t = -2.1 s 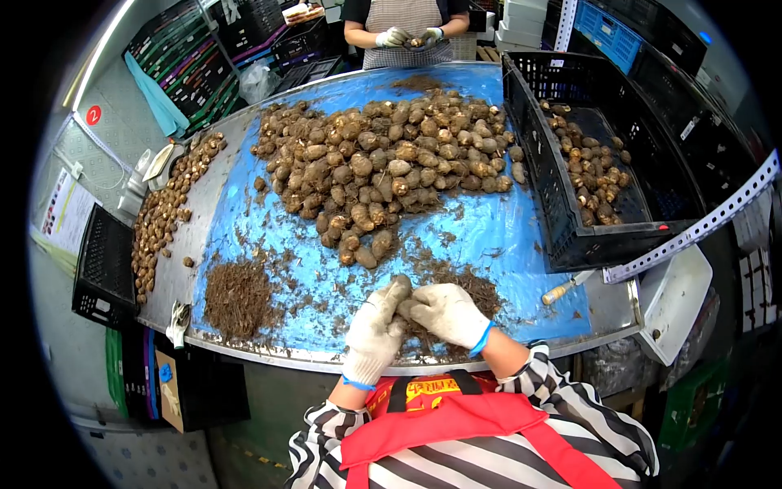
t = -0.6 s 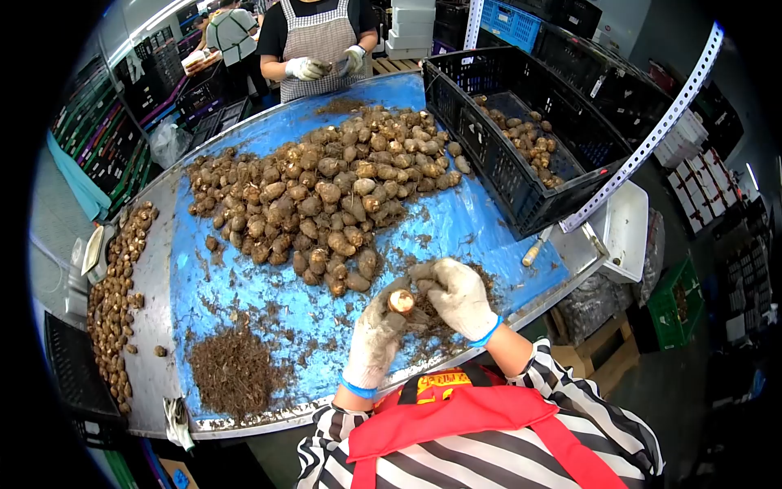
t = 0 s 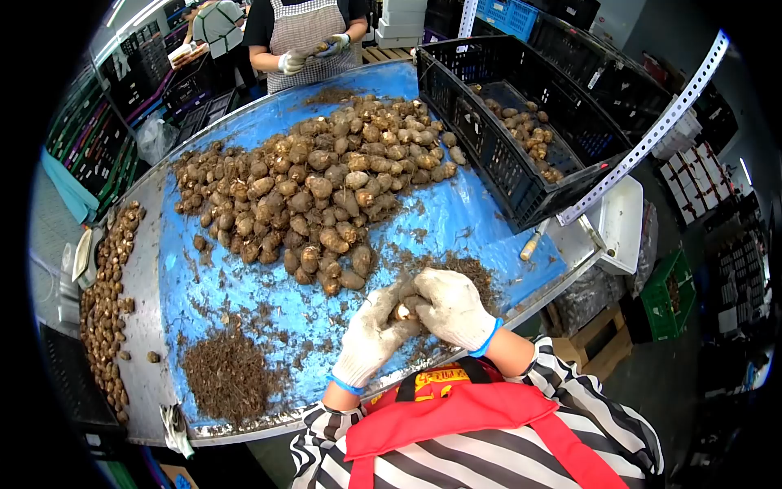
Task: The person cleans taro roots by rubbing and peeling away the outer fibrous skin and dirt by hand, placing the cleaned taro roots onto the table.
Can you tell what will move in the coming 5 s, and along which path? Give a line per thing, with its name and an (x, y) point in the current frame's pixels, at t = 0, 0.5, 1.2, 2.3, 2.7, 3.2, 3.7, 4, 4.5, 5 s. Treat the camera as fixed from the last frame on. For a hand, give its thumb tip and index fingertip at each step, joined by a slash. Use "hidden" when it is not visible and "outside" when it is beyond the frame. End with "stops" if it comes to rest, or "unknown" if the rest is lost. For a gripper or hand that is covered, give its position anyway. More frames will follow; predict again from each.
small taro root with pale tip: (406, 309) (409, 305) (416, 313) (404, 310) (410, 313) (416, 316) (415, 315) (410, 311) (417, 311) (422, 314)
left hand: (409, 329)/(400, 278) (419, 327)/(392, 269) (422, 333)/(397, 275) (412, 331)/(391, 282) (425, 332)/(399, 289) (429, 336)/(402, 290) (428, 331)/(401, 289) (425, 328)/(403, 286) (425, 321)/(415, 285) (406, 317)/(429, 303)
right hand: (413, 300)/(411, 295) (421, 305)/(414, 290) (429, 309)/(416, 295) (426, 306)/(414, 298) (429, 312)/(419, 303) (426, 315)/(421, 305) (434, 318)/(422, 304) (448, 296)/(435, 287) (447, 304)/(442, 288) (452, 304)/(444, 288)

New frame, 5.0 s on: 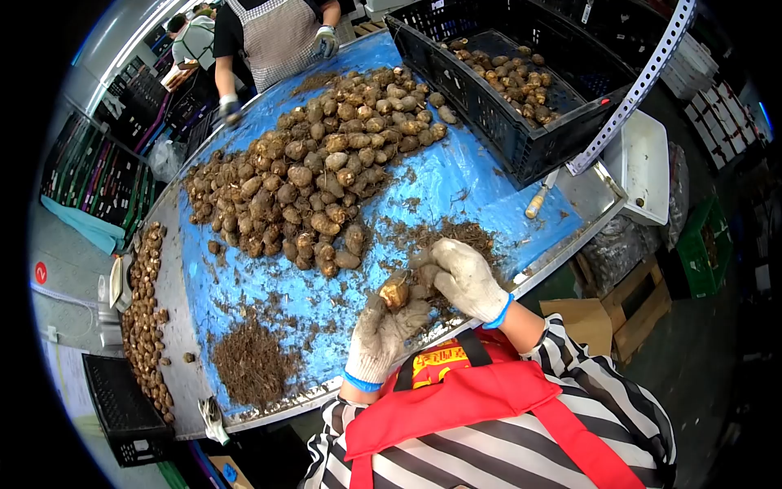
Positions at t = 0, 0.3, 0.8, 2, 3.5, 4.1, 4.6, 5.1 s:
small taro root with pale tip: (395, 292) (406, 303) hidden (392, 285) (373, 281) (388, 292) hidden hidden
left hand: (373, 298)/(406, 280) (382, 302)/(408, 282) (381, 301)/(399, 281) (400, 288)/(395, 271) (347, 284)/(379, 255) (388, 294)/(391, 287) (217, 314)/(231, 293) (288, 257)/(281, 256)
right hand: (430, 278)/(418, 263) (421, 288)/(408, 279) (410, 300)/(399, 285) (407, 292)/(411, 283) (404, 264)/(404, 259) (403, 301)/(410, 295) (417, 287)/(421, 286) (409, 293)/(414, 289)

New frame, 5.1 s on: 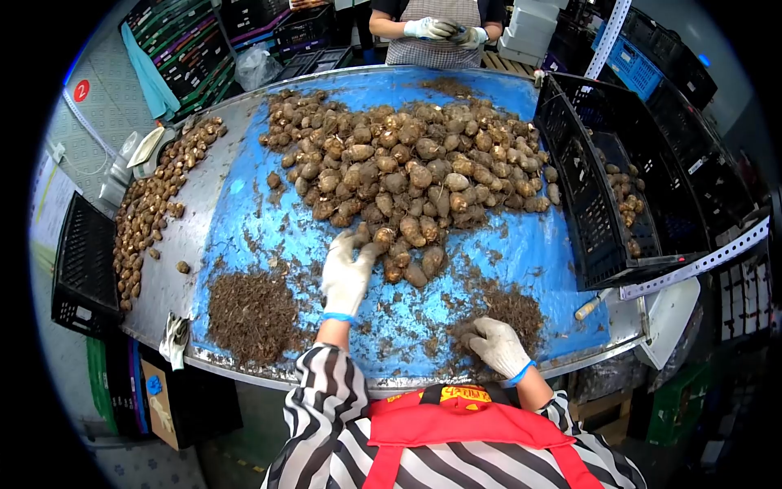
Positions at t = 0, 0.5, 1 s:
dirty brown taro root: hidden (344, 228) (439, 316)
left hand: (370, 245)/(359, 238) (384, 248)/(362, 228) (437, 310)/(437, 307)
right hand: (469, 338)/(472, 335) (473, 339)/(475, 339) (565, 348)/(563, 337)

